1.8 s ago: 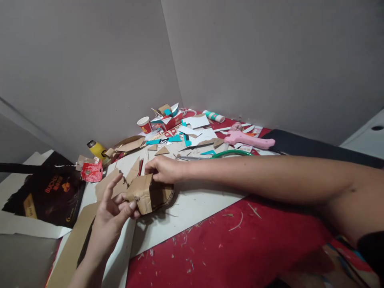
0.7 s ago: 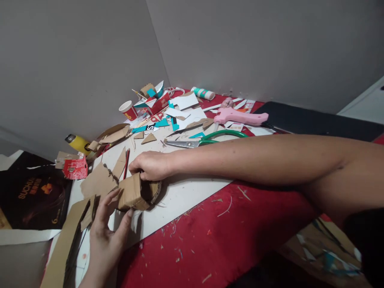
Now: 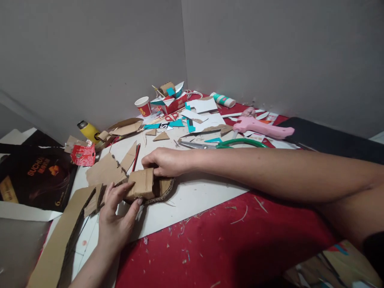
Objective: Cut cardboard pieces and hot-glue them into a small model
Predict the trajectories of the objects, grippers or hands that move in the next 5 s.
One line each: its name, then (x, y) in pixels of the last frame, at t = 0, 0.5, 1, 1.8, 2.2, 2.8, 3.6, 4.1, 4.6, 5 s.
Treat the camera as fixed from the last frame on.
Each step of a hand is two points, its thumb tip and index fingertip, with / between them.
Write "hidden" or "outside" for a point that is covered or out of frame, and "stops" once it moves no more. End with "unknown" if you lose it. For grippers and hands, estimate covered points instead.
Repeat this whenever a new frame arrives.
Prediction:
folded cardboard strip with holes: (142, 184) (143, 186) (143, 187) (143, 188) (144, 189) (130, 199) (149, 192) (149, 193) (145, 189) (142, 192)
oval cardboard boat hull: (155, 190) (153, 192) (150, 194) (147, 194) (147, 194) (113, 198) (150, 198) (152, 197) (149, 197) (147, 198)
left hand: (137, 198)/(133, 185) (142, 199)/(138, 184) (145, 209)/(136, 183) (136, 205)/(136, 206) (141, 208)/(138, 207) unknown
right hand: (157, 172)/(150, 176) (156, 172)/(150, 177) (157, 174)/(151, 180) (156, 175)/(153, 178) (157, 176)/(154, 178) (139, 179)/(133, 184) (154, 181)/(150, 184) (152, 183)/(149, 186) (156, 179)/(148, 183) (158, 180)/(146, 184)

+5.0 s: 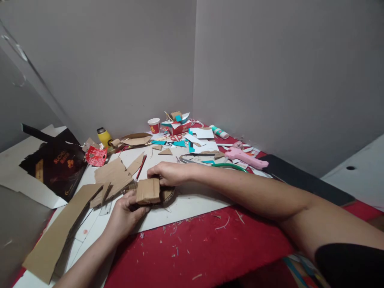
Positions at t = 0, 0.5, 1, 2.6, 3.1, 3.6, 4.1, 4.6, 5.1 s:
folded cardboard strip with holes: (148, 190) (144, 192) (147, 193) (128, 161) (146, 167) (142, 169) (143, 173) (143, 171) (145, 184)
left hand: (149, 206)/(154, 201) (149, 209)/(154, 201) (146, 210)/(146, 198) (134, 174)/(128, 174) (144, 169)/(149, 169) (143, 171)/(145, 171) (145, 174)/(148, 177) (143, 172)/(145, 173) (139, 177)/(143, 175)
right hand: (161, 183)/(151, 185) (156, 206)/(136, 187) (157, 202)/(137, 185) (214, 145)/(211, 145) (147, 164)/(147, 168) (144, 166)/(143, 168) (146, 173)/(143, 172) (143, 169)/(149, 169) (142, 170)/(145, 171)

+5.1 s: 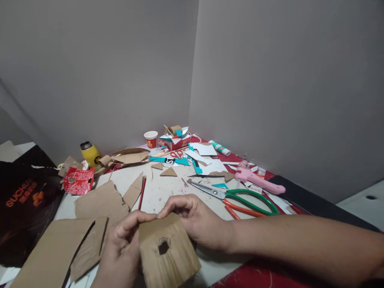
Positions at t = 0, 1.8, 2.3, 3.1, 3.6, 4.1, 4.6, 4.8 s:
folded cardboard strip with holes: (167, 250) (170, 256) (173, 258) (172, 231) (181, 250) (176, 253) (176, 255) (177, 262)
oval cardboard boat hull: (169, 253) (169, 253) (169, 253) (169, 253) (169, 253) (153, 258) (156, 261) (160, 255)
left hand: (153, 233)/(156, 224) (150, 246)/(155, 241) unknown
right hand: (161, 227)/(161, 221) (175, 237)/(164, 238) (182, 234)/(171, 245) (182, 210)/(169, 202) (172, 221)/(171, 227) (170, 225)/(171, 232) (173, 227)/(171, 233) (175, 228)/(174, 236)

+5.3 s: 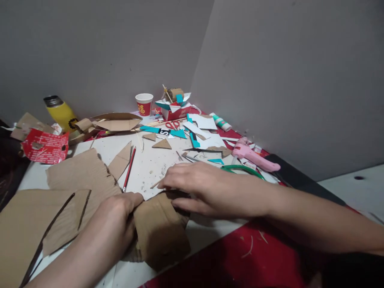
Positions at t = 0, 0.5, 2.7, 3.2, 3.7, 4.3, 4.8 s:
folded cardboard strip with holes: (160, 228) (154, 220) hidden hidden (150, 219) (152, 216) (144, 174)
oval cardboard boat hull: (139, 244) (152, 231) (143, 238) stops
pink hot glue gun: (269, 152) (269, 152) (269, 152) (258, 146) (251, 147) (369, 92) hidden
right hand: (176, 204)/(165, 197) (177, 238)/(168, 242) (217, 196)/(193, 162) (264, 151)/(261, 149) (255, 154)/(251, 140) (326, 113)/(314, 112) unknown

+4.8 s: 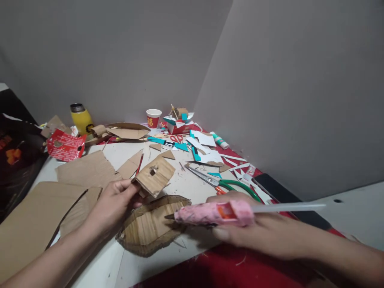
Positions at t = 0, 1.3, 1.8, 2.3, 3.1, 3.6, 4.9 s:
folded cardboard strip with holes: (155, 176) (161, 182) (160, 182) (156, 177) (169, 220) (184, 228) (169, 233)
oval cardboard boat hull: (153, 226) (153, 226) (153, 226) (153, 226) (153, 226) (150, 231) (143, 238)
pink hot glue gun: hidden (176, 215) (187, 213) (221, 186) (210, 178) stops
left hand: (147, 185)/(147, 195) (149, 188)/(155, 195) (147, 183)/(154, 197) (143, 181)/(141, 197) (154, 208)/(151, 208) (143, 216)/(153, 206) (133, 227)/(155, 212)

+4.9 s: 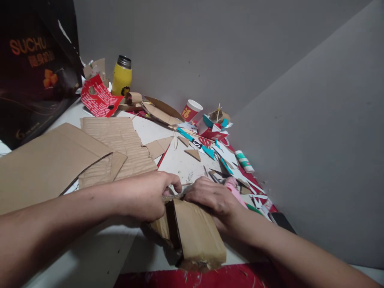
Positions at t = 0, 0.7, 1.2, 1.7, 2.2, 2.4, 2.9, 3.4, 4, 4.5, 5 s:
folded cardboard strip with holes: (198, 232) (200, 230) (203, 226) (207, 228) (207, 228) (209, 228) (208, 230) (213, 227) (218, 220) (217, 229) (215, 235)
oval cardboard boat hull: (168, 226) (173, 222) (178, 220) (179, 218) (178, 220) (180, 222) (180, 224) (186, 225) (194, 226) (192, 230) (186, 230)
left hand: (155, 209)/(180, 202) (162, 209)/(169, 197) (176, 216)/(165, 217) (169, 220)/(170, 202) (171, 220)/(172, 198) (173, 221)/(173, 203) (169, 223)/(178, 200) (170, 222)/(176, 200) (171, 221)/(179, 201) (171, 219)/(180, 205) (168, 219)/(176, 210)
right hand: (190, 208)/(184, 209) (191, 202)/(187, 205) (195, 205)/(194, 205) (197, 206)/(198, 207) (195, 206)/(198, 209) (194, 206)/(199, 209) (195, 205)/(199, 211) (192, 202)/(196, 208) (196, 200)/(196, 200) (193, 200)/(196, 202) (195, 207)/(196, 212)

